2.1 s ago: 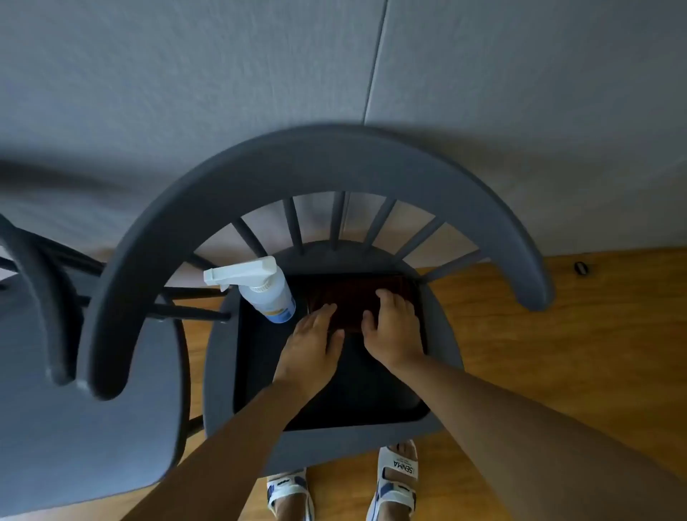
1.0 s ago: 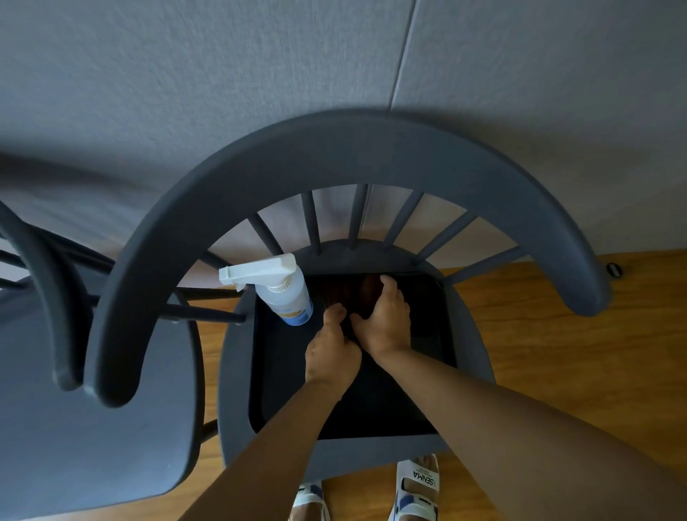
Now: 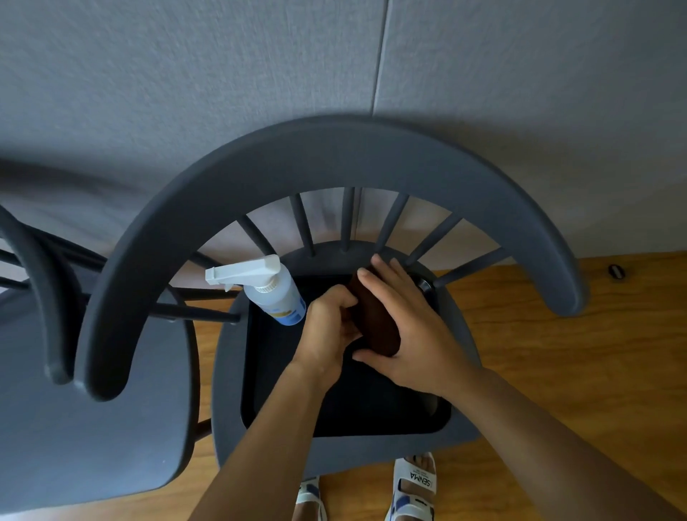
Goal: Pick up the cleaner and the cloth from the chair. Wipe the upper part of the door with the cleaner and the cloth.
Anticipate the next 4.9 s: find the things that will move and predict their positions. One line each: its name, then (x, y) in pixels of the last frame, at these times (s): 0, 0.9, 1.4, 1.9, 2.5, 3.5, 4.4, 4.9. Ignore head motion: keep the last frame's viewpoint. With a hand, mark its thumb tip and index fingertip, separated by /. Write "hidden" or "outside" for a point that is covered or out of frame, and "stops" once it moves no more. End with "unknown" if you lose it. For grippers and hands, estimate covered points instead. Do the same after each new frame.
blue spray bottle with white trigger: (274, 294) (274, 294) (270, 286) (287, 289) (329, 201) hidden hidden hidden
dark brown cloth: (374, 315) (376, 300) (378, 306) (384, 310) (517, 177) hidden hidden hidden
left hand: (358, 301)/(377, 298) (296, 322)/(254, 313) (300, 254)/(224, 266) (318, 275)/(269, 244) (379, 163)/(350, 79) unknown
right hand: (355, 351)/(365, 269) (355, 321)/(359, 277) (355, 326)/(360, 282) (363, 329)/(369, 286) (450, 222)/(532, 114) unknown

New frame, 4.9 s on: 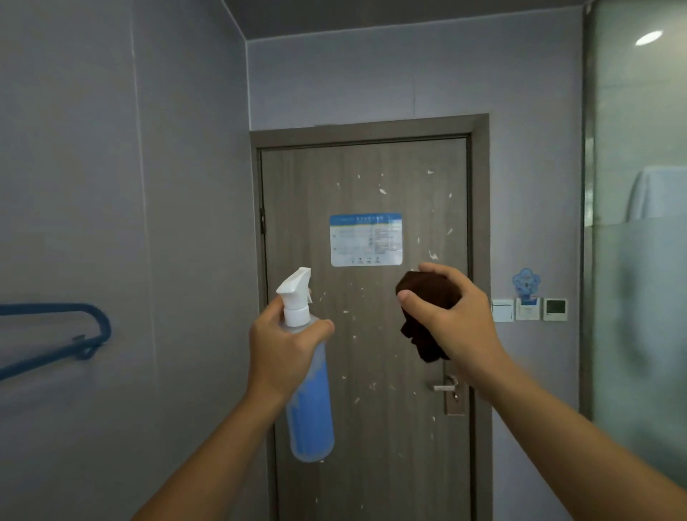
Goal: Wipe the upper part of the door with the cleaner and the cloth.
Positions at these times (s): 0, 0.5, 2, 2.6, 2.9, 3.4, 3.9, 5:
blue spray bottle with white trigger: (307, 372) (329, 303) (313, 228) (316, 221) stops
dark brown cloth: (427, 305) (391, 266) (358, 207) (344, 199) (340, 203) (338, 185) (337, 170) (340, 200)
left hand: (326, 327)/(311, 316) (341, 275)/(331, 269) (318, 208)/(314, 206) (322, 202)/(318, 197) (321, 201)/(316, 196) (321, 202)/(315, 194) stops
right hand: (403, 296)/(419, 268) (377, 261)/(387, 245) (347, 207)/(359, 193) (333, 208)/(342, 191) (337, 214)/(337, 197) (336, 194)/(335, 179) (334, 177)/(334, 163) (344, 212)/(337, 196)

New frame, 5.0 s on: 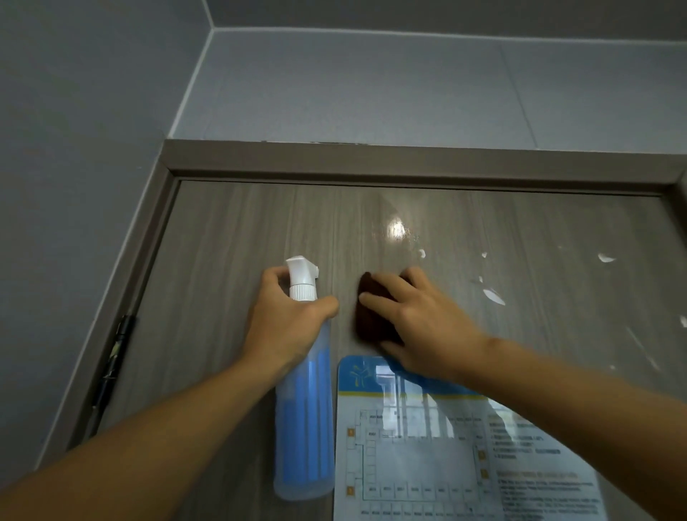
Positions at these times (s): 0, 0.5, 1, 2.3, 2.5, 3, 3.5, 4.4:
blue spray bottle with white trigger: (305, 378) (305, 378) (303, 376) (361, 363) (392, 339) (359, 353) (347, 355) (348, 351)
dark brown cloth: (376, 307) (367, 213) (396, 289) (485, 231) (495, 215) (437, 277) (419, 221) (426, 202)
left hand: (336, 302)/(303, 272) (332, 304)/(300, 273) (331, 303)/(298, 273) (406, 301)/(379, 304) (426, 271)/(403, 277) (397, 283)/(368, 263) (380, 285)/(351, 268) (378, 284)/(346, 269)
right hand: (383, 346)/(366, 297) (358, 227)/(358, 199) (397, 310)/(379, 271) (476, 254)/(482, 210) (486, 237)/(493, 193) (433, 306)/(417, 258) (415, 237)/(420, 217) (419, 204)/(435, 186)

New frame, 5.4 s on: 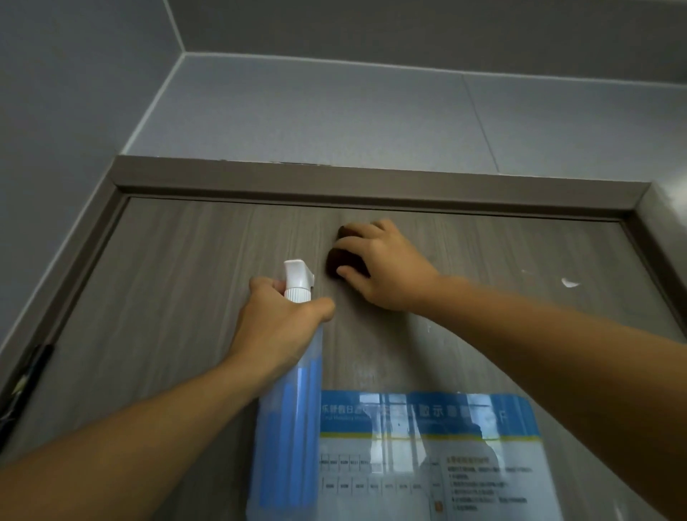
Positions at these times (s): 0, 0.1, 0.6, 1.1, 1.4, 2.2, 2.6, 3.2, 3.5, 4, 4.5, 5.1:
blue spray bottle with white trigger: (292, 391) (291, 391) (294, 389) (295, 387) (298, 398) (300, 410) (398, 419) (469, 457) (468, 408) (407, 424) (343, 425) (338, 425)
dark brown cloth: (347, 256) (358, 261) (369, 309) (365, 313) (375, 329) (377, 359) (527, 340) (577, 343) (563, 338) (556, 333) (476, 283) (469, 324)
left hand: (329, 307)/(296, 290) (330, 305)/(297, 291) (333, 307)/(294, 289) (332, 306)/(292, 287) (338, 318)/(298, 295) (342, 330)/(303, 307) (453, 339)/(416, 342) (507, 374)/(476, 377) (505, 328)/(472, 335) (434, 343)/(416, 349) (370, 342)/(350, 351) (368, 341)/(349, 347)
right hand: (340, 268)/(336, 243) (354, 276)/(346, 251) (364, 332)/(353, 302) (361, 336)/(356, 307) (372, 350)/(370, 323) (371, 381)/(365, 340) (507, 348)/(514, 312) (560, 354)/(561, 315) (545, 353)/(547, 312) (536, 345)/(541, 306) (471, 297)/(472, 270) (475, 349)/(453, 311)

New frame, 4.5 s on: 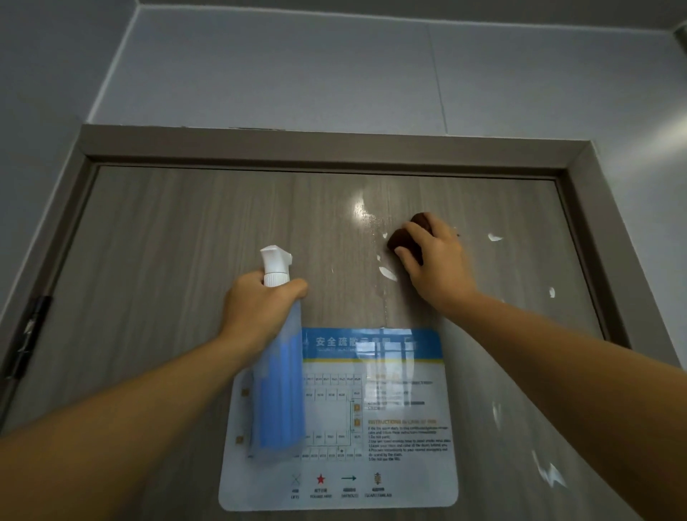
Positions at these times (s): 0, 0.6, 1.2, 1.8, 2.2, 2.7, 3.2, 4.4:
dark brown cloth: (408, 238) (395, 273) (389, 279) (362, 288) (367, 231) (407, 234) (395, 288) (391, 226)
left hand: (303, 288)/(288, 296) (302, 288)/(291, 294) (302, 289)/(291, 293) (304, 288)/(287, 292) (304, 288)/(290, 290) (307, 288)/(290, 292) (311, 289)/(293, 293) (318, 293)/(295, 292)
right hand: (401, 251)/(406, 227) (396, 293)/(385, 263) (377, 299)/(366, 276) (348, 311)/(335, 289) (340, 233)/(343, 217) (391, 241)/(388, 227) (379, 307)/(371, 290) (370, 229)/(373, 216)

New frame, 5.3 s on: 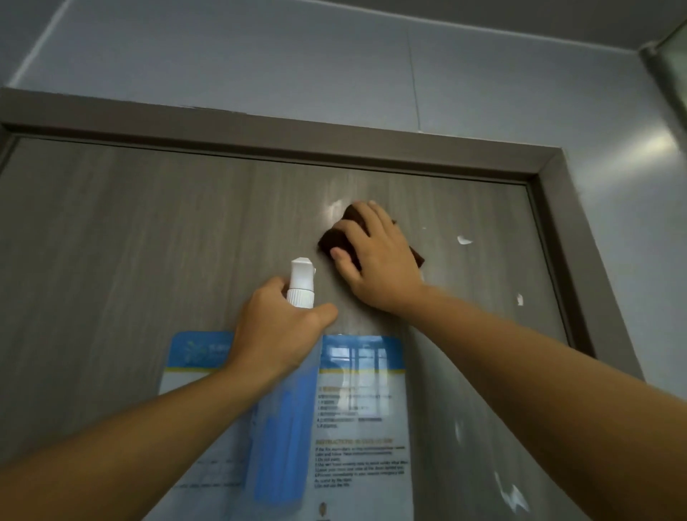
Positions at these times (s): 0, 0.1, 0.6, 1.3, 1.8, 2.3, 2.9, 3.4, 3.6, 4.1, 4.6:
blue spray bottle with white trigger: (289, 385) (293, 389) (298, 387) (298, 386) (313, 391) (459, 346) (455, 342) (333, 362) (329, 364) (324, 364) (321, 365)
dark brown cloth: (356, 238) (359, 269) (392, 210) (391, 215) (401, 267) (607, 220) (571, 235) (500, 218) (491, 216) (474, 219) (433, 256)
left hand: (326, 309)/(306, 306) (331, 307)/(311, 307) (329, 308)/(312, 309) (331, 308)/(313, 310) (352, 314)/(330, 314) (511, 278)/(478, 286) (501, 280)/(471, 281) (369, 299)/(355, 303) (367, 292)/(344, 302) (363, 294)/(346, 297) (357, 294)/(345, 296)
right hand: (336, 251)/(340, 230) (340, 285)/(338, 259) (370, 209)/(375, 190) (366, 219)/(374, 199) (379, 275)/(382, 248) (583, 219)/(603, 194) (548, 237)/(557, 212) (478, 212)/(483, 198) (470, 211)/(469, 195) (457, 225)/(457, 201) (418, 270)/(406, 247)

